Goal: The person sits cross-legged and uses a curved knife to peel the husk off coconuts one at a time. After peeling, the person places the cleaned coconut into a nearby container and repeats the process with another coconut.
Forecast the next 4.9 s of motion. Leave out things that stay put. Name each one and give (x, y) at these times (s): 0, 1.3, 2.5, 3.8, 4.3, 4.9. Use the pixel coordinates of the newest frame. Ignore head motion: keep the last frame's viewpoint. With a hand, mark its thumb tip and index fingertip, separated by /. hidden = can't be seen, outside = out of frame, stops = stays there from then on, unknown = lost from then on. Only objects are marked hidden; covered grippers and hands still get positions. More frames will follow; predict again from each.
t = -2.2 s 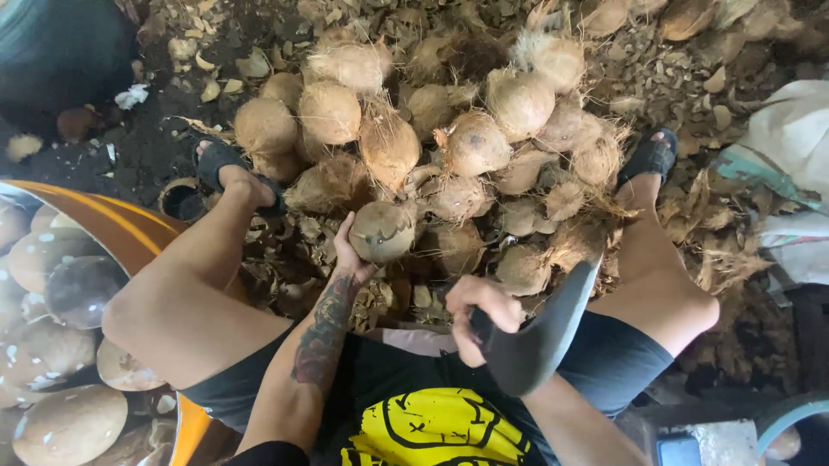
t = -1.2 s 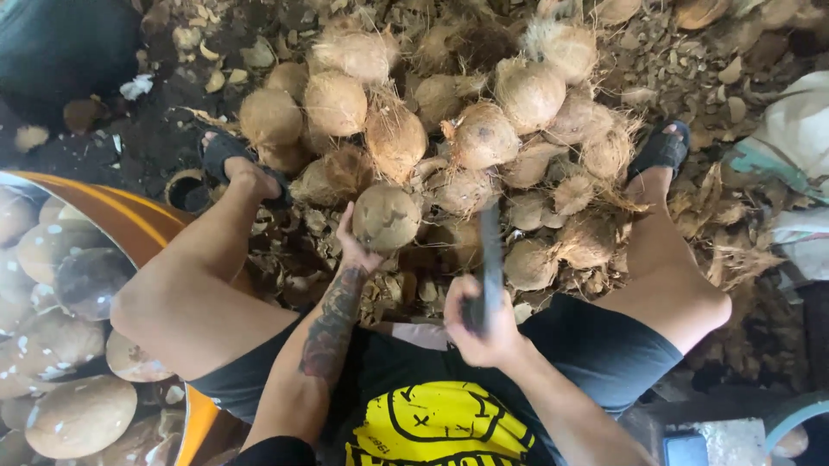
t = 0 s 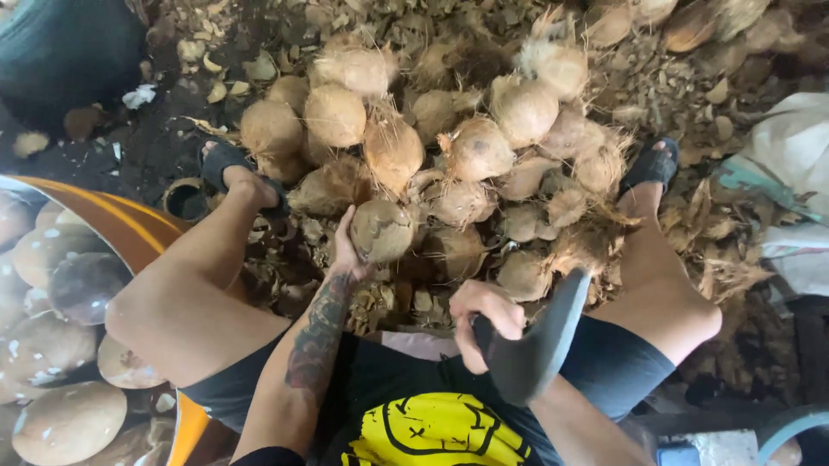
curved knife: (534, 343) (437, 276) (441, 277) (466, 268) (429, 269) (452, 269)

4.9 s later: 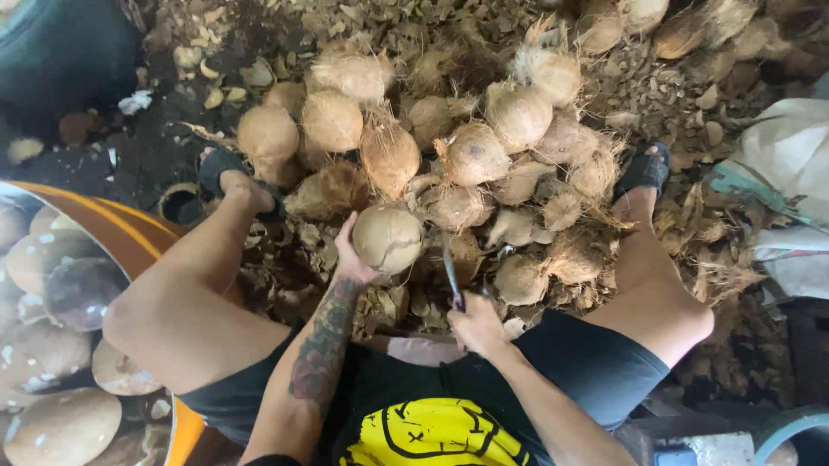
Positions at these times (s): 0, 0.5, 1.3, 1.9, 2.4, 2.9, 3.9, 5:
curved knife: (451, 272) (435, 285) (491, 268) (472, 267) (464, 276) (463, 283) (442, 281) (436, 279)

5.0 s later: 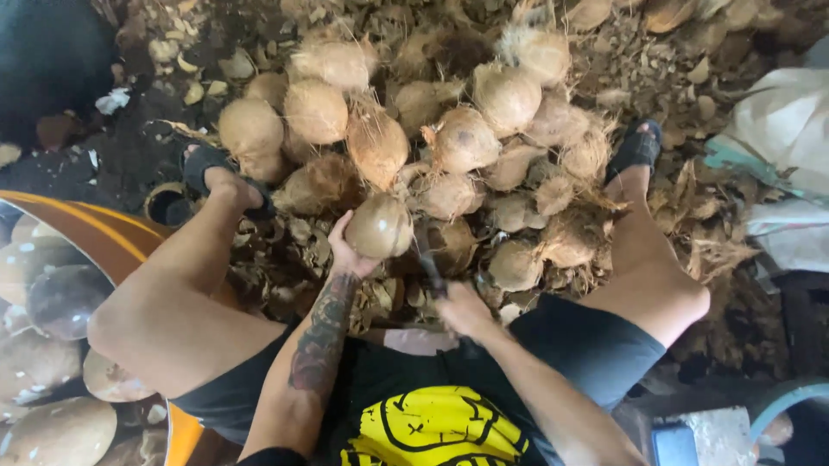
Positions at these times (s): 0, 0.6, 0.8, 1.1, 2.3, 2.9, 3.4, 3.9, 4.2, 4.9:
shelled brown coconut: (380, 227) (392, 241) (392, 229) (381, 231) (368, 234) (370, 222) (370, 223) (379, 212) (383, 228) (385, 229)
curved knife: (431, 269) (442, 266) (459, 260) (590, 341) (514, 311) (452, 275) (461, 288) (449, 237) (469, 304) (442, 253)
left hand: (354, 211)/(373, 208) (378, 211)/(388, 213) (365, 214)/(385, 210) (356, 216)/(378, 212) (342, 213)/(364, 213) (336, 209)/(356, 205) (339, 194)/(363, 196) (345, 188)/(371, 190) (358, 202)/(382, 205) (358, 204)/(381, 204)
right hand: (436, 305)/(444, 311) (456, 301)/(458, 311) (437, 317)/(442, 314) (438, 302)/(443, 306) (440, 304)/(453, 310) (416, 306)/(415, 302) (437, 312)/(432, 314) (449, 284)/(455, 287) (443, 309)/(444, 302) (441, 291)/(441, 295)

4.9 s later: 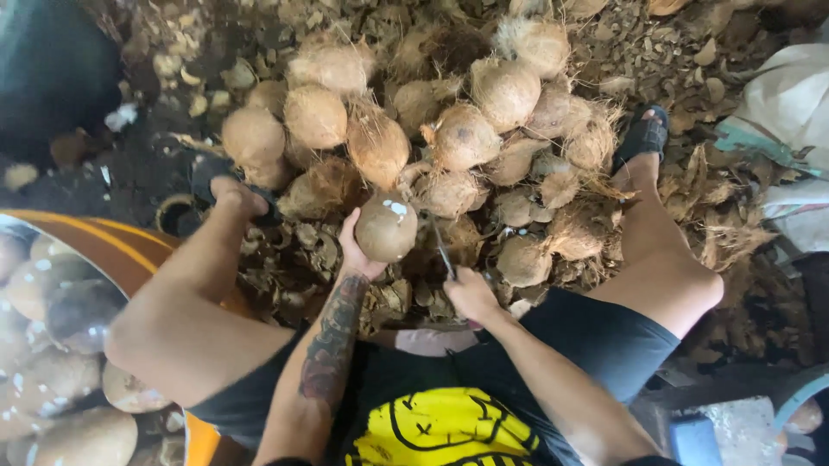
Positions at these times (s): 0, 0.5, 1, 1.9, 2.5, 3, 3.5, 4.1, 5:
shelled brown coconut: (386, 228) (380, 222) (385, 222) (389, 235) (390, 233) (384, 228) (392, 229) (388, 221) outside
curved knife: (443, 250) (445, 247) (441, 239) (420, 257) (422, 257) (490, 202) (512, 208) (493, 230) (493, 230)
left hand: (357, 204)/(381, 203) (349, 200)/(375, 198) (356, 200)/(390, 203) (367, 204)/(392, 209) (378, 205)/(384, 209) (366, 203)/(379, 204) (370, 204)/(391, 209) (372, 192)/(375, 190) outside
right hand: (443, 288)/(444, 292) (442, 278)/(446, 289) (441, 283)/(445, 282) (444, 286)/(442, 272) (450, 286)/(448, 277) (474, 236)/(493, 223) (497, 225)/(526, 214) (472, 199)/(486, 187) outside

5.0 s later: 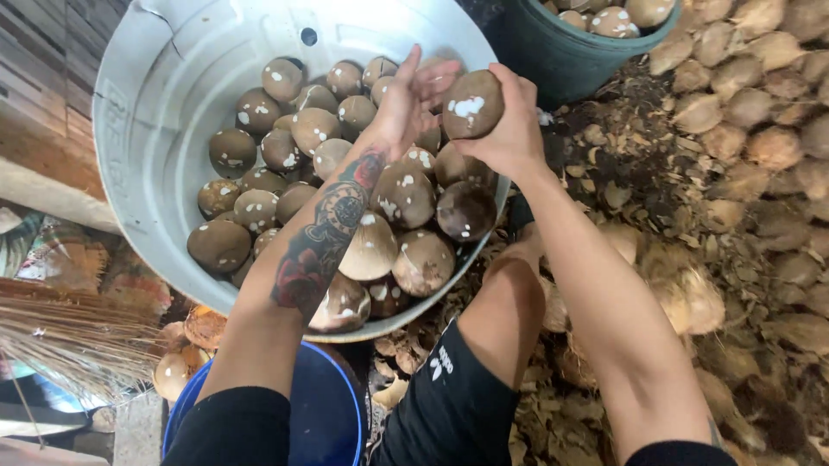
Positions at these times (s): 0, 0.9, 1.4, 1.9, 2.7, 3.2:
shelled brown coconut: (473, 105) (460, 96) (489, 95) hidden hidden hidden
left hand: (418, 51)/(461, 70) (406, 97)/(417, 121) (542, 119)/(528, 132) (551, 265)/(519, 241) (565, 380)/(542, 356) (613, 456)/(613, 424)
right hand: (455, 146)/(490, 72) (458, 124)/(479, 97) (583, 164)/(584, 148) outside outside outside

